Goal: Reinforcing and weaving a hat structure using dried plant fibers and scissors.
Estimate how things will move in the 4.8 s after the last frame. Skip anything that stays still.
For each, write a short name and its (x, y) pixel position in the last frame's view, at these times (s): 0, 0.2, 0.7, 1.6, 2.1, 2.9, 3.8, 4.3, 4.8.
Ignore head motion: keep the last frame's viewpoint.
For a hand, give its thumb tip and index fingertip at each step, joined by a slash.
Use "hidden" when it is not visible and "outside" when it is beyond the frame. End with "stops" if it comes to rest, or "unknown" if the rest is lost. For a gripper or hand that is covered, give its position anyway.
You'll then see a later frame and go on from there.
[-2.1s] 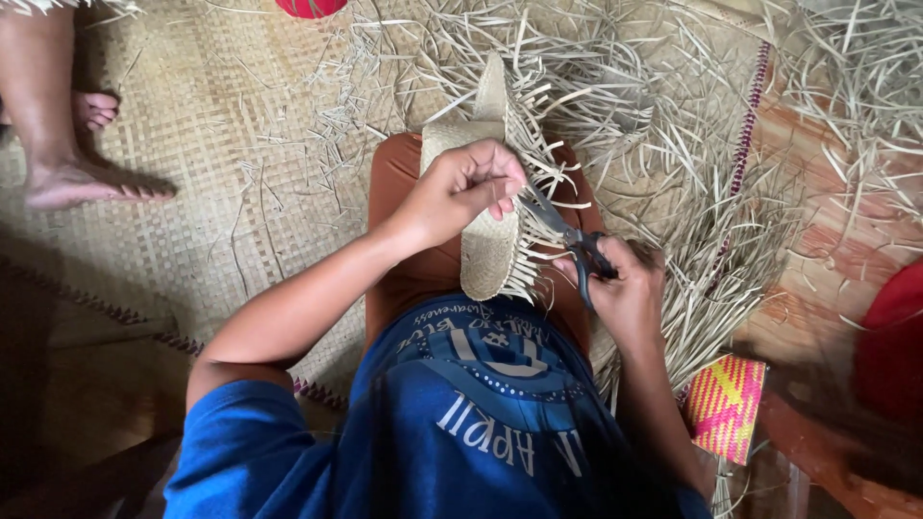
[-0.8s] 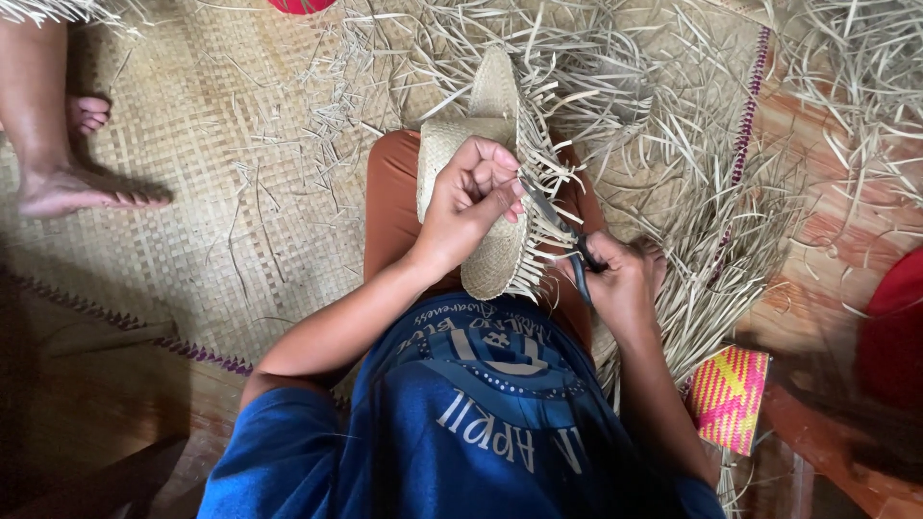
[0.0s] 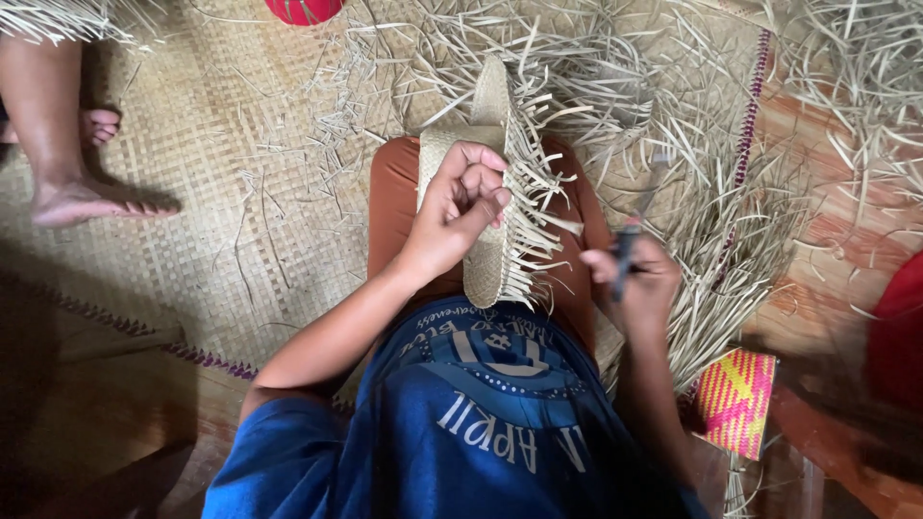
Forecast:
woven straw hat: (487, 173) (484, 175) (490, 176) (470, 184) (467, 180) (465, 173) (495, 160) (475, 163) (466, 158)
black-handled scissors: (629, 238) (674, 277) hidden hidden hidden hidden hidden hidden hidden
left hand: (502, 196)/(498, 163) (495, 210)/(487, 157) (479, 220)/(487, 158) (467, 252)/(476, 220) (489, 236)/(479, 216) (487, 225)/(483, 203) (511, 233)/(508, 209) (487, 224)/(486, 199) (483, 208)/(483, 189)
right hand: (583, 252)/(606, 250) (647, 280)/(660, 290) (644, 359)/(652, 364) (495, 214)/(503, 199) (499, 211)/(496, 206) (488, 200)/(500, 202) (532, 206)/(530, 196) (566, 389)/(552, 377) (503, 304)/(532, 305)

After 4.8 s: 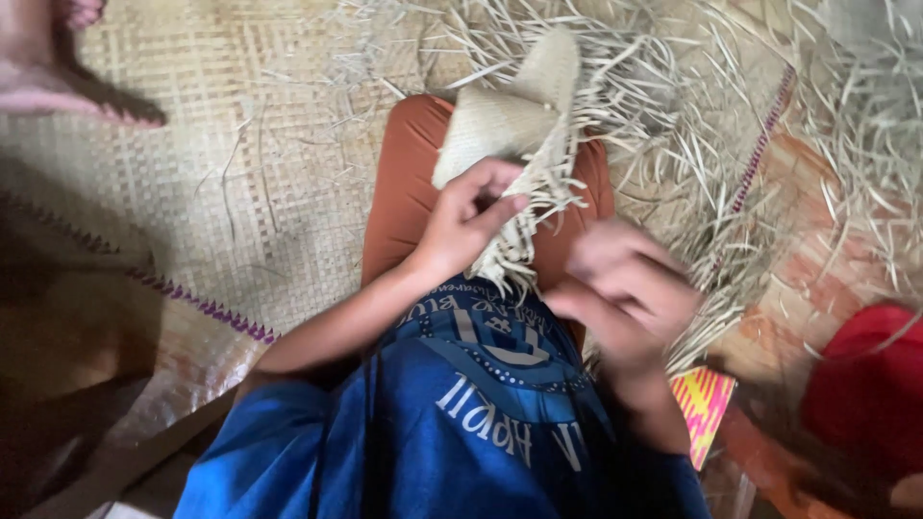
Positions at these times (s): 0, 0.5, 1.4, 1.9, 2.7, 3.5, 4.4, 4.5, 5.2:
woven straw hat: (519, 144) (523, 115) (505, 154) (527, 142) (523, 144) (519, 144) (531, 146) (527, 142) (522, 141)
left hand: (523, 198)/(528, 179) (573, 117)/(578, 96) (539, 176)/(541, 162) (548, 189)/(544, 169) (536, 209)/(532, 189) (530, 211)/(529, 192) (525, 210)/(530, 191) (522, 209)/(527, 193) (525, 205)/(527, 200)
right hand: (551, 299)/(581, 306) (438, 223)/(452, 155) (533, 142)/(515, 136) (555, 177)/(563, 164) (546, 193)/(550, 183) (537, 184)/(547, 189) (556, 188)/(564, 176) (580, 185)/(586, 164) (527, 199)/(539, 190)

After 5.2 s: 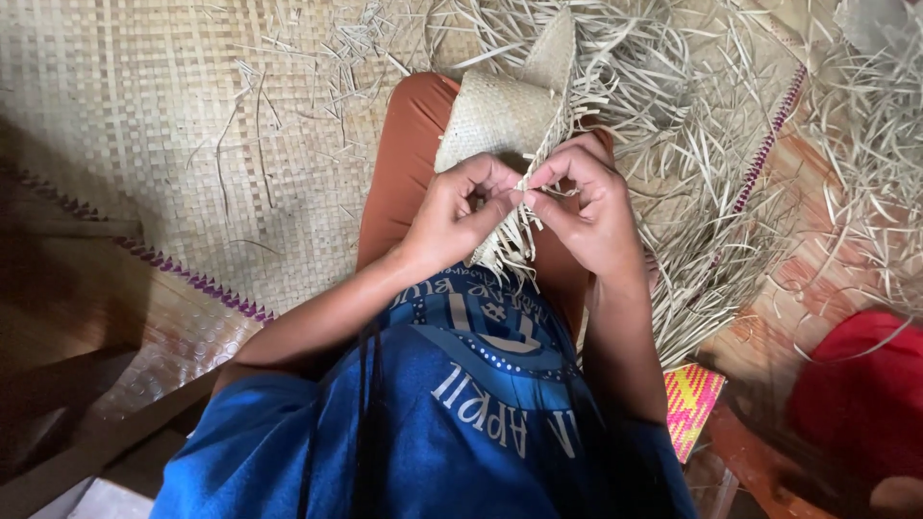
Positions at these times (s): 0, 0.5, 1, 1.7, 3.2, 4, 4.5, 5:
woven straw hat: (519, 133) (513, 130) (519, 133) (517, 134) (499, 140) (497, 140) (517, 139) (515, 137)
left hand: (519, 200)/(521, 195) (516, 203)/(512, 195) (512, 207)/(513, 191) (513, 214)/(517, 197) (456, 189)/(478, 192) (448, 174)/(465, 178) (466, 188)/(477, 178) (451, 190)/(468, 182)
right hand: (522, 194)/(534, 185) (514, 195)/(529, 187) (516, 183)/(518, 191) (514, 190)/(517, 190) (490, 206)/(496, 191) (481, 204)/(488, 186) (505, 202)/(519, 179) (666, 327)/(670, 327)

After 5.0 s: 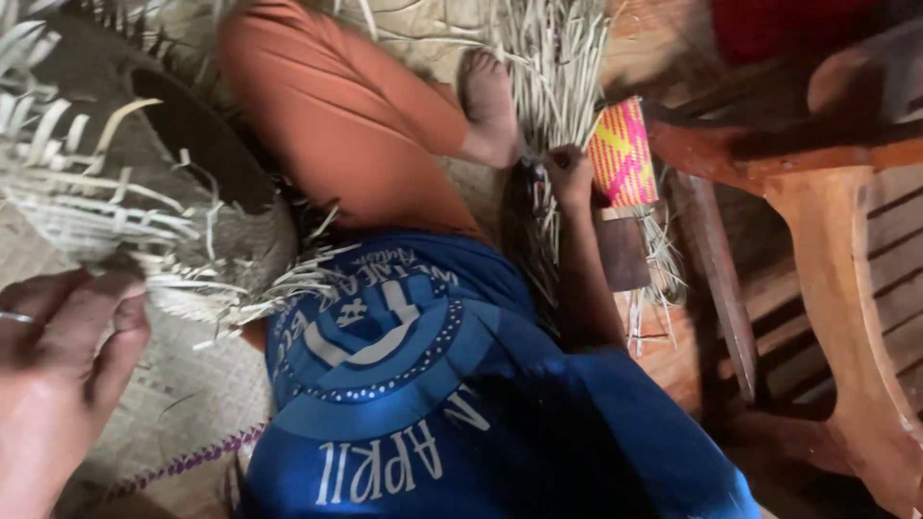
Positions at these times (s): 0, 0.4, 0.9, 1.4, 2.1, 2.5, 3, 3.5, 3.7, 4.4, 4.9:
woven straw hat: (123, 180) (155, 165) (144, 171) (29, 201) (10, 217) (1, 220) (23, 220) (0, 214) (7, 215) (36, 203) outside
small glue tube: (532, 161) hidden hidden hidden (55, 324) (53, 301) (57, 301) (67, 302) (64, 313) (76, 308) (79, 311)
left hand: (118, 300)/(123, 277) (126, 286)/(129, 276) (129, 221)/(124, 218) (27, 265)/(16, 250) (19, 265)/(8, 257) (11, 274)/(19, 266) (35, 277)/(47, 266) (33, 282)/(41, 279) (38, 291)/(52, 290) (69, 278)/(82, 284) (51, 289)/(53, 299)
right hand: (544, 158)/(548, 154) (543, 174)/(547, 172) (521, 212)/(531, 219) (549, 204)/(550, 217) (225, 291)/(124, 275) (181, 274)/(83, 270) (193, 270)/(89, 267) (196, 279)/(89, 283) (179, 291)/(89, 296) (202, 287)/(129, 269) (178, 280)/(119, 297)

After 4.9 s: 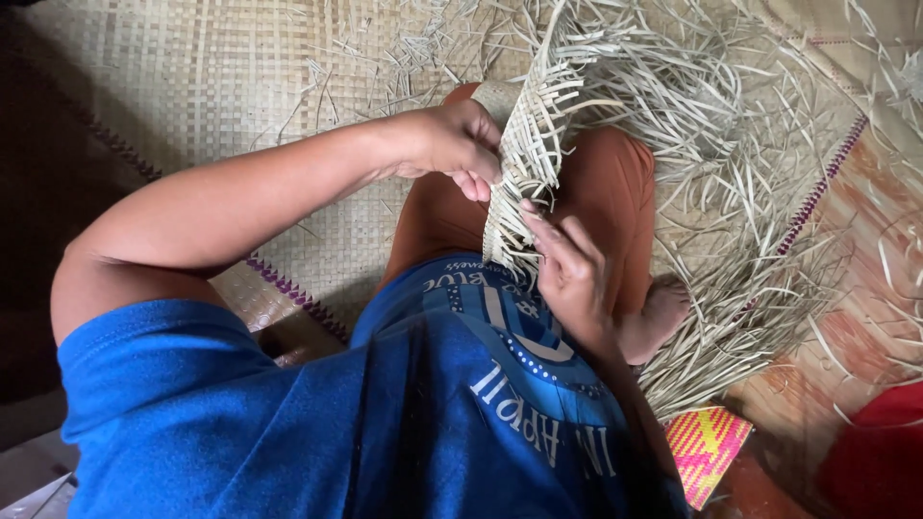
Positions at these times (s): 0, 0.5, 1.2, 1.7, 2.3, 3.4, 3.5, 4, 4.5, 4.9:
woven straw hat: (525, 144) (528, 141) (520, 139) (512, 136) (504, 137) (512, 140) (512, 141) (513, 142) (523, 144) (526, 148)
small glue tube: (525, 208) (527, 211) (521, 201) (515, 198) (519, 203) (523, 215) (524, 214) (523, 211) (551, 228) (548, 207)
left hand: (501, 181)/(491, 184) (487, 173)/(498, 165) (470, 169)/(519, 86) (465, 168)/(519, 92) (475, 175)/(503, 161) (486, 177)/(482, 128) (492, 176)/(487, 139) (491, 169)/(494, 175) (494, 170)/(475, 140) (522, 199)/(515, 179)
right hand: (540, 235)/(520, 215) (531, 226)/(523, 195) (516, 214)/(509, 189) (510, 209)/(501, 185) (506, 213)/(498, 200) (517, 218)/(511, 195) (516, 217)/(512, 194) (513, 213)/(511, 191) (529, 226)/(531, 203) (523, 187)/(521, 180)

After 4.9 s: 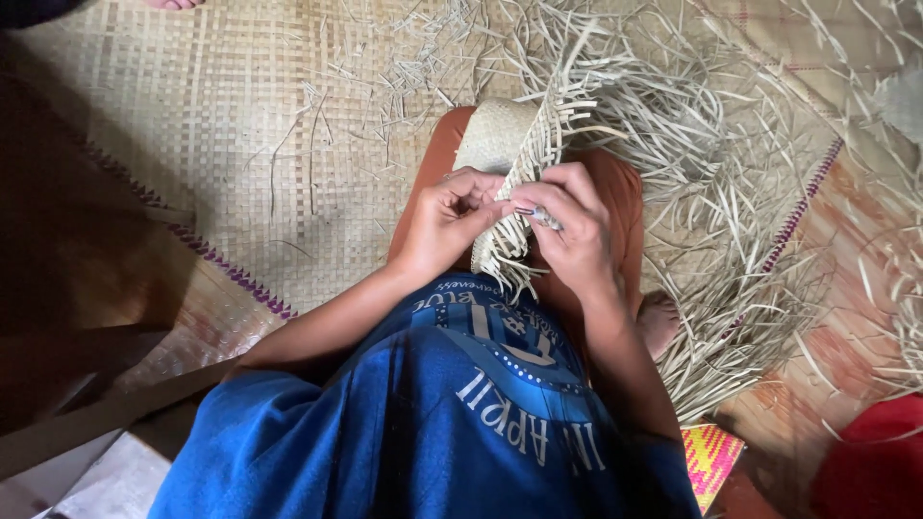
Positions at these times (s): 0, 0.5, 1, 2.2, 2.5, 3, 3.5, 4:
woven straw hat: (519, 161) (519, 162) (518, 160) (518, 162) (506, 158) (512, 161) (511, 172) (504, 179)
small glue tube: (542, 218) (522, 220) (561, 208) (541, 215) (517, 244) (514, 249) (579, 178) (579, 180)
left hand: (517, 211)/(510, 192) (508, 209)/(503, 193) (503, 204)/(509, 187) (486, 208)/(495, 206) (481, 212)/(490, 201) (483, 214)/(493, 204) (480, 218)/(488, 203) (495, 221)/(487, 220)
right hand: (517, 199)/(515, 193) (519, 200)/(507, 194) (516, 194)/(520, 185) (507, 205)/(505, 199) (514, 212)/(493, 199) (508, 211)/(495, 201) (542, 176)/(542, 167) (528, 180)/(534, 171)

